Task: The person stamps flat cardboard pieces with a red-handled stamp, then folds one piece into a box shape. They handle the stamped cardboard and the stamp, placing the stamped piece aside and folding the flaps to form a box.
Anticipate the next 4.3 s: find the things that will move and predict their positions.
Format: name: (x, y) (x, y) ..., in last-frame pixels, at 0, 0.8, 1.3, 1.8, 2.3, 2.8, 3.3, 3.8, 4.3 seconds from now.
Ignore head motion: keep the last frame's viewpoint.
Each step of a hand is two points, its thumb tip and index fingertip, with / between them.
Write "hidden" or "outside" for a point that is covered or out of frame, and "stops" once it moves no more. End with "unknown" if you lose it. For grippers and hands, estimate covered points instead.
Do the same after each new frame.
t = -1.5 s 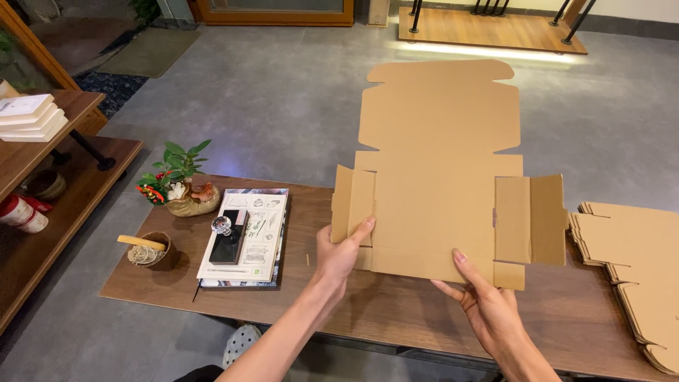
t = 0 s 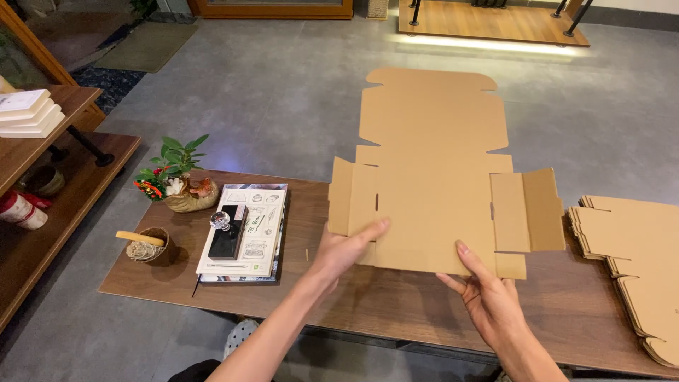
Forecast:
brown cardboard box blank: (435, 177) (468, 173) (406, 183) (403, 188) (425, 203) (424, 202) (423, 203) (420, 207) (421, 211)
left hand: (390, 225)/(382, 214) (310, 255)/(299, 265) (313, 210)/(349, 203) (366, 215)/(370, 211) (390, 239)/(385, 218) (387, 236)/(377, 209) (374, 231)/(347, 201) (378, 227)/(344, 190) (382, 224)/(363, 184)
right hand: (460, 252)/(458, 245) (481, 242)/(484, 237) (445, 260)/(435, 257) (516, 262)/(505, 225) (479, 256)/(479, 224) (467, 247)/(488, 213) (468, 247)/(502, 207) (472, 247)/(502, 203) (470, 250)/(493, 211)

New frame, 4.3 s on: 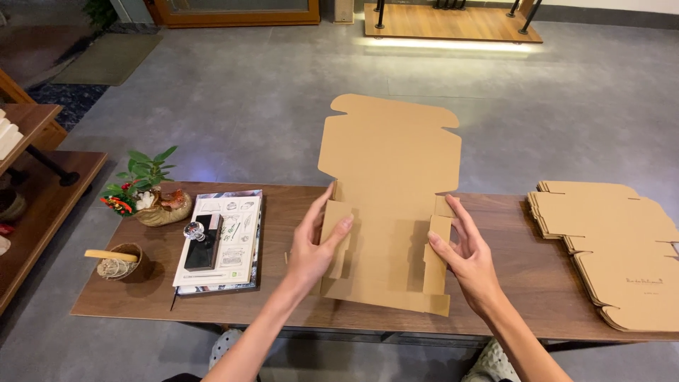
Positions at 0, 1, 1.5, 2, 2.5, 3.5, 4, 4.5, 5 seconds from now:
brown cardboard box blank: (387, 204) (383, 237) (397, 258) (388, 264) (393, 265) (376, 282) (384, 285) (389, 299) (393, 298)
left hand: (351, 218)/(331, 182) (323, 231)/(324, 214) (347, 245)/(350, 223) (337, 218)/(334, 220) (347, 232)/(340, 247) (337, 232)/(330, 260) (337, 225)/(329, 248) (347, 233)/(341, 244) (352, 235)/(347, 243)
right hand: (435, 236)/(454, 199) (453, 254)/(446, 227) (464, 225)/(461, 227) (453, 225)/(457, 231) (453, 233)/(462, 242) (422, 240)/(431, 241) (429, 243)/(434, 243) (436, 230)/(450, 211) (441, 228)/(465, 216)

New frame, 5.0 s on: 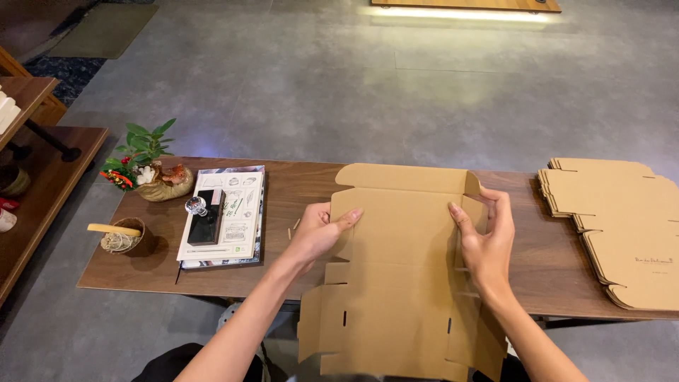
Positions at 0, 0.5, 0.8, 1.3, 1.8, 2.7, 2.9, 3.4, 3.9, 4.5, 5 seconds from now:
brown cardboard box blank: (399, 276) (396, 271) (389, 271) (381, 275) (392, 288) (393, 303) (394, 304) (404, 274) (398, 197) (407, 198) (419, 212)
left hand: (359, 212)/(353, 220) (355, 208)/(351, 211) (350, 203)/(329, 167) (338, 213)/(351, 169) (327, 190)/(330, 175) (349, 216)/(347, 188) (352, 217)/(350, 193) (330, 205)/(326, 178) (314, 181)/(300, 172) (329, 187)/(316, 164) (348, 228)/(375, 192)
right hand: (451, 206)/(476, 193) (453, 202)/(472, 175) (445, 207)/(462, 173) (434, 215)/(449, 182) (444, 212)/(461, 172) (442, 228)/(444, 206) (446, 229)/(449, 213) (489, 196)/(483, 182) (455, 202)/(455, 207) (452, 208)/(458, 213) (439, 215)/(447, 219)

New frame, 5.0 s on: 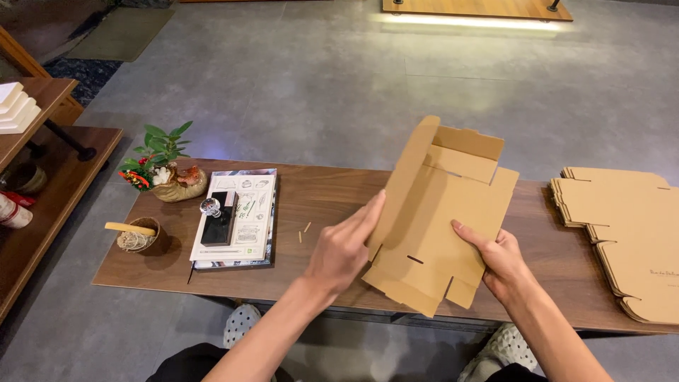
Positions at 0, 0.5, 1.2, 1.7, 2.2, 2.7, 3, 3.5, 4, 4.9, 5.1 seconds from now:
brown cardboard box blank: (430, 218) (405, 197) (401, 197) (431, 219) (370, 178) (388, 191) (404, 196) (427, 193) (423, 190) stops
left hand: (358, 232)/(386, 197) (342, 183)/(331, 194) (372, 213)/(352, 197) (363, 251)/(374, 212) (350, 203)/(326, 194) (364, 219)/(342, 207) (378, 225)/(365, 219) (363, 260)/(377, 190) (362, 252)/(389, 193) (375, 255)/(393, 194) (402, 263)/(394, 191)
right hand: (450, 221)/(457, 226) (458, 210)/(462, 215) (437, 224)/(443, 222) (433, 237)/(441, 233) (449, 216)/(446, 209) (446, 220)/(452, 211) (447, 225)/(458, 213) (433, 260)/(431, 258) (439, 254)/(426, 258) (459, 213)/(462, 183) (456, 215)/(470, 180)

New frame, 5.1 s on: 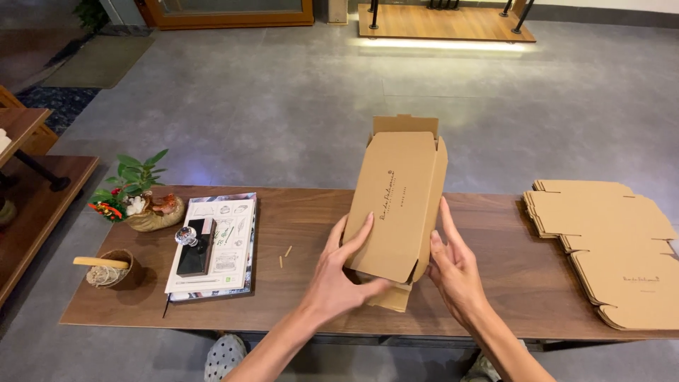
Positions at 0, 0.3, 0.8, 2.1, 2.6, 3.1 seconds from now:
brown cardboard box blank: (396, 210) (381, 222) (376, 228) (395, 240) (397, 242) (399, 252)
left hand: (382, 286)/(371, 214) (377, 251)/(339, 216) (397, 257)/(342, 205) (390, 283)/(357, 209) (392, 282)/(354, 215) (399, 283)/(358, 218)
right hand: (432, 235)/(445, 199) (422, 239)/(428, 203) (413, 241)/(419, 212) (423, 229)/(408, 240) (427, 227)/(410, 240) (436, 229)/(409, 248)

